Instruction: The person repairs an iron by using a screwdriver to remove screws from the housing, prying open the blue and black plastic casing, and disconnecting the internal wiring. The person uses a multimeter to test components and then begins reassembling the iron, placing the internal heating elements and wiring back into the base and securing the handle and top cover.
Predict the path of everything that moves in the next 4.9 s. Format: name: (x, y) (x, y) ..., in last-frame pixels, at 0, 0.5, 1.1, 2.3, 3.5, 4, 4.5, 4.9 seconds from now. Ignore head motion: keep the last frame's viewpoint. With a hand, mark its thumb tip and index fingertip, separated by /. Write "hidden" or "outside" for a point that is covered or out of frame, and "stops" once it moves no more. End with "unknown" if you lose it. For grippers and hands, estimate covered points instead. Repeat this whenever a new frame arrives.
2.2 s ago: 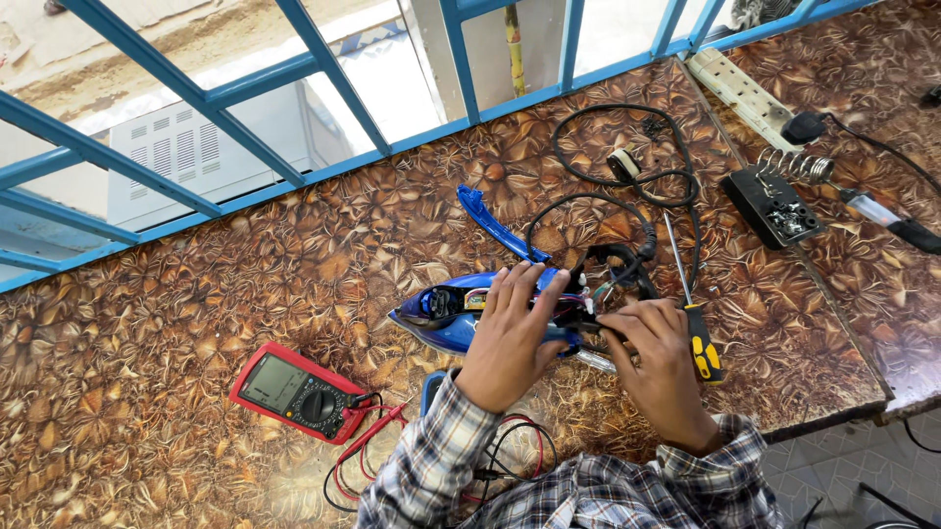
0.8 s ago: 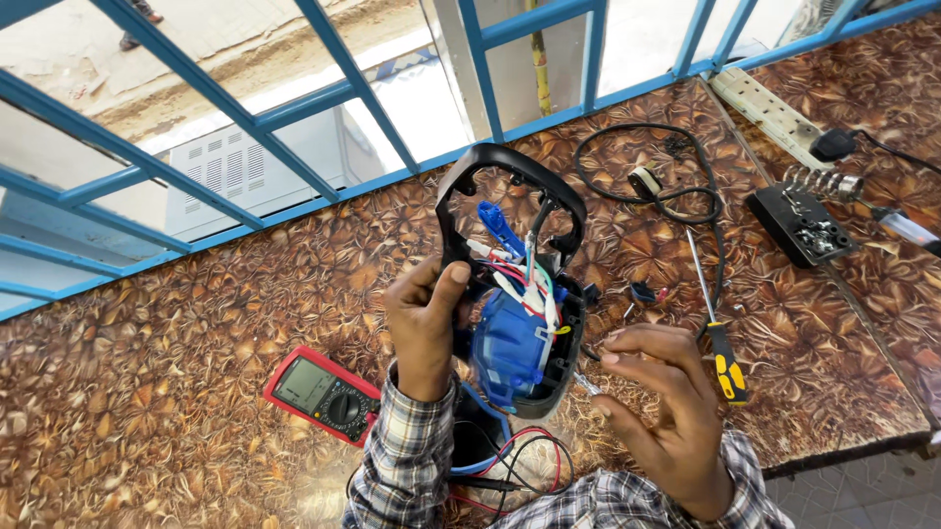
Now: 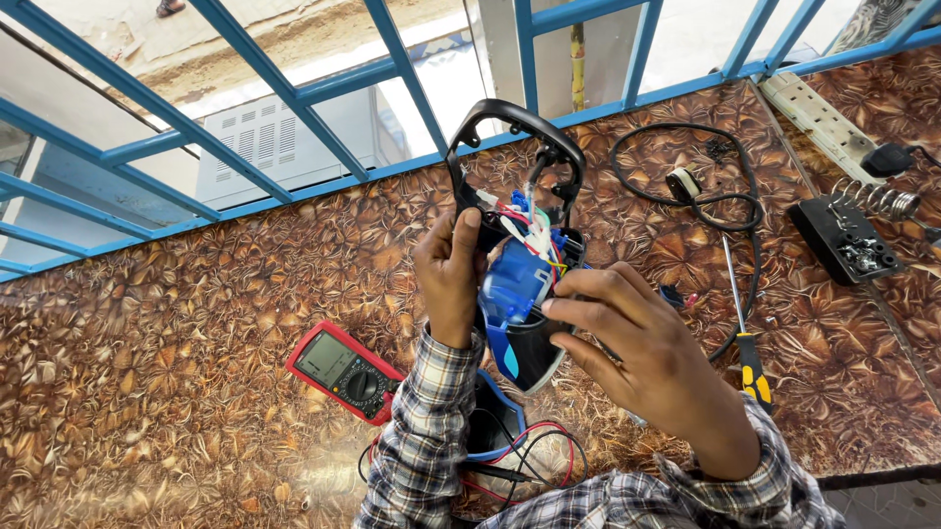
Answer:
blue and black steam iron: (518, 287) (523, 301) (536, 302) (557, 346) (525, 416) (521, 428) (527, 426) (549, 410)
left hand: (472, 213)/(476, 249) (479, 222)/(469, 264) (486, 233)/(487, 260) (515, 334)/(516, 310) (456, 426)/(461, 386) (450, 443)/(439, 375) (459, 422)/(463, 380) (489, 412)/(492, 367)
right hand: (552, 345)/(546, 312) (558, 361)/(560, 334) (555, 363)/(592, 313) (612, 381)/(632, 306) (612, 422)/(593, 390) (615, 428)/(590, 404) (617, 419)/(595, 399) (635, 415)/(619, 392)

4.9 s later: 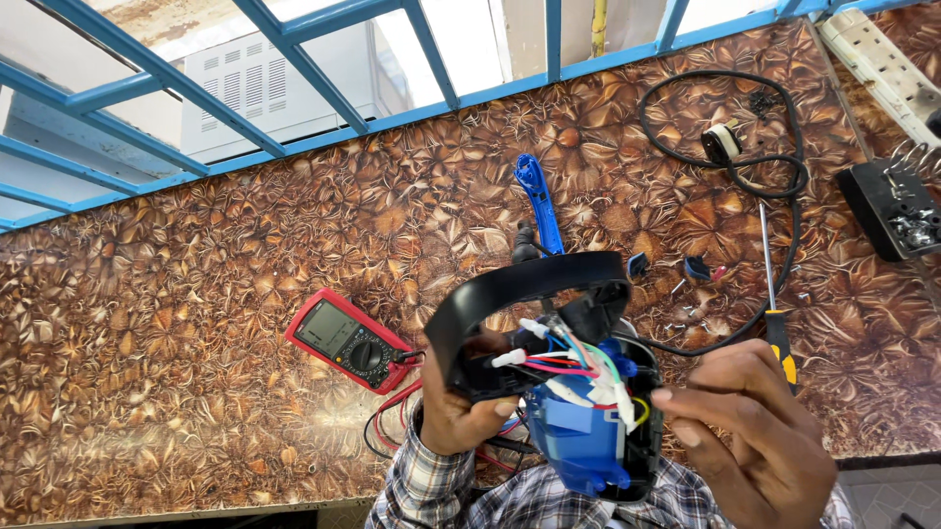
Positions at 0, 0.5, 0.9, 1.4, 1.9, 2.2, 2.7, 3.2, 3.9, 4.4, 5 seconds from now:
blue and black steam iron: (576, 404) (614, 412) (614, 404) (620, 405) (621, 403) (618, 399) (620, 395) (619, 383) (608, 385) (611, 384) (600, 315)
left hand: (508, 401)/(510, 349) (573, 404)/(543, 312) (580, 389)/(571, 304) (588, 385)/(577, 313) (588, 382)/(578, 303) (587, 376)/(581, 298) (592, 373)/(577, 303) (583, 364)/(565, 323) (572, 360)/(560, 308) (573, 357)/(555, 311) (592, 275)/(586, 249)
right hand: (681, 419)/(661, 391) (689, 457)/(645, 434) (686, 437)/(658, 419) (670, 429)/(674, 424) (680, 422)/(678, 427) (680, 421)/(669, 413) (672, 471)/(664, 424) (696, 472)/(675, 426) (674, 456)/(668, 425) (679, 452)/(673, 423) (722, 328)/(718, 292)

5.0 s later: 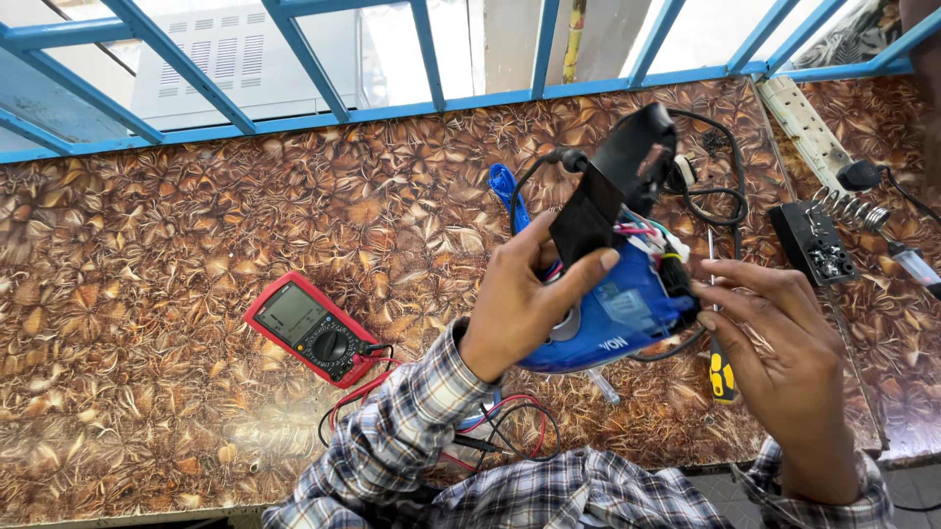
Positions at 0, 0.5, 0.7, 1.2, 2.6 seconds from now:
blue and black steam iron: (610, 298) (528, 234) (500, 235) (480, 237) (504, 260)
blue plastic handle cover strip: (512, 201) (512, 201) (512, 201) (512, 201) (583, 131)
left hand: (610, 258)/(598, 238) (522, 162)/(511, 172) (476, 144)/(468, 164) (418, 142)/(426, 170) (475, 180)/(474, 188)
right hand: (705, 323)/(704, 290) (691, 349)/(680, 331) (649, 359)/(641, 348) (591, 311)/(588, 294) (572, 204)/(581, 186)

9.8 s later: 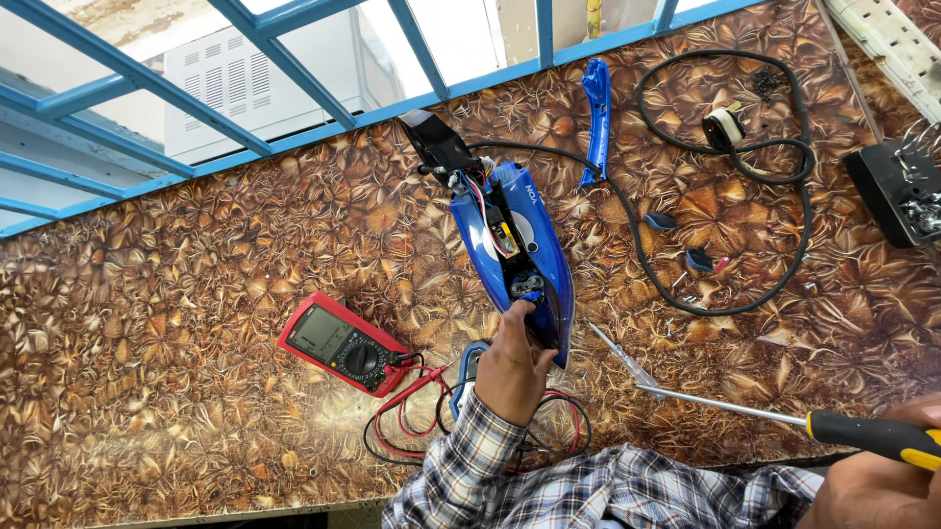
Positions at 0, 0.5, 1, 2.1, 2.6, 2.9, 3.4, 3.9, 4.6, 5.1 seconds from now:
blue and black steam iron: (513, 257) (511, 254) (513, 255) (514, 256) (520, 254) (519, 252) (502, 270) (492, 274) (489, 267) (499, 272)
yellow and black screwdriver: hidden hidden (820, 401) (638, 306) (646, 287) stops
left hand: (550, 354)/(529, 308) (553, 352)/(528, 306) (562, 359)/(525, 311) (549, 329)/(515, 308) (554, 327)/(547, 314) (515, 299)/(542, 260) (543, 295)/(533, 251) (547, 312)/(521, 274) (546, 304)/(520, 271) (549, 304)/(524, 270)

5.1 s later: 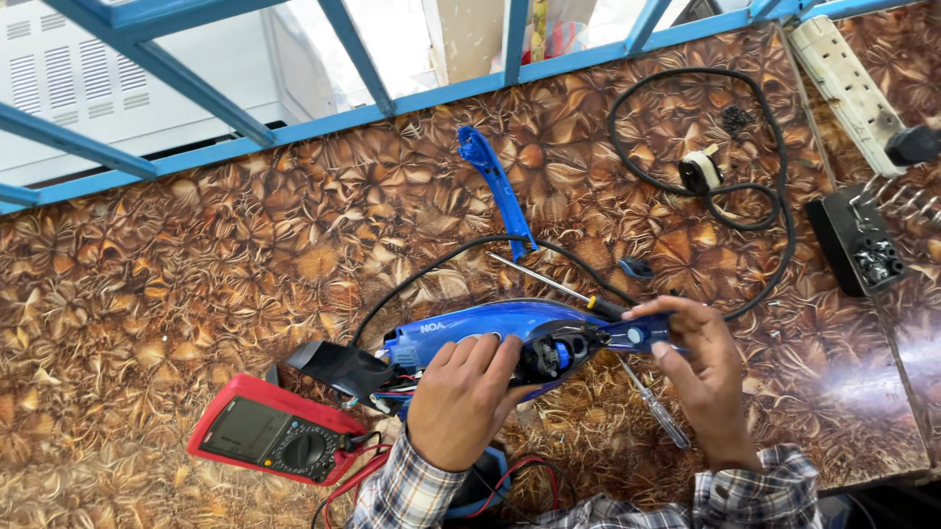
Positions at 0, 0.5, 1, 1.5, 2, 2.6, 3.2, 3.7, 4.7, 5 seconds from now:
blue and black steam iron: (482, 348) (499, 352) (534, 353) (557, 369) (558, 368) (525, 364) (475, 373) (467, 375) (457, 380) (454, 386)
yellow and black screwdriver: (606, 309) (606, 309) (591, 312) (594, 304) (639, 316) (748, 324) (753, 435) (696, 439) (692, 435) (705, 422)
left hand: (545, 391)/(515, 351) (567, 417)/(528, 356) (553, 381)/(530, 373) (552, 373)/(535, 379) (554, 365)/(524, 384) (552, 356)/(523, 385) (529, 363)/(500, 388) (528, 365)/(499, 390) (526, 373)/(500, 389) (524, 373)/(498, 389)
right hand: (656, 346)/(657, 302) (668, 364)/(647, 348) (648, 351)/(649, 310) (667, 334)/(670, 311) (755, 339)/(756, 333) (870, 340)/(863, 312) (803, 466)/(782, 423) (663, 481)/(728, 436) (699, 524)/(660, 502) (678, 522)/(716, 415)

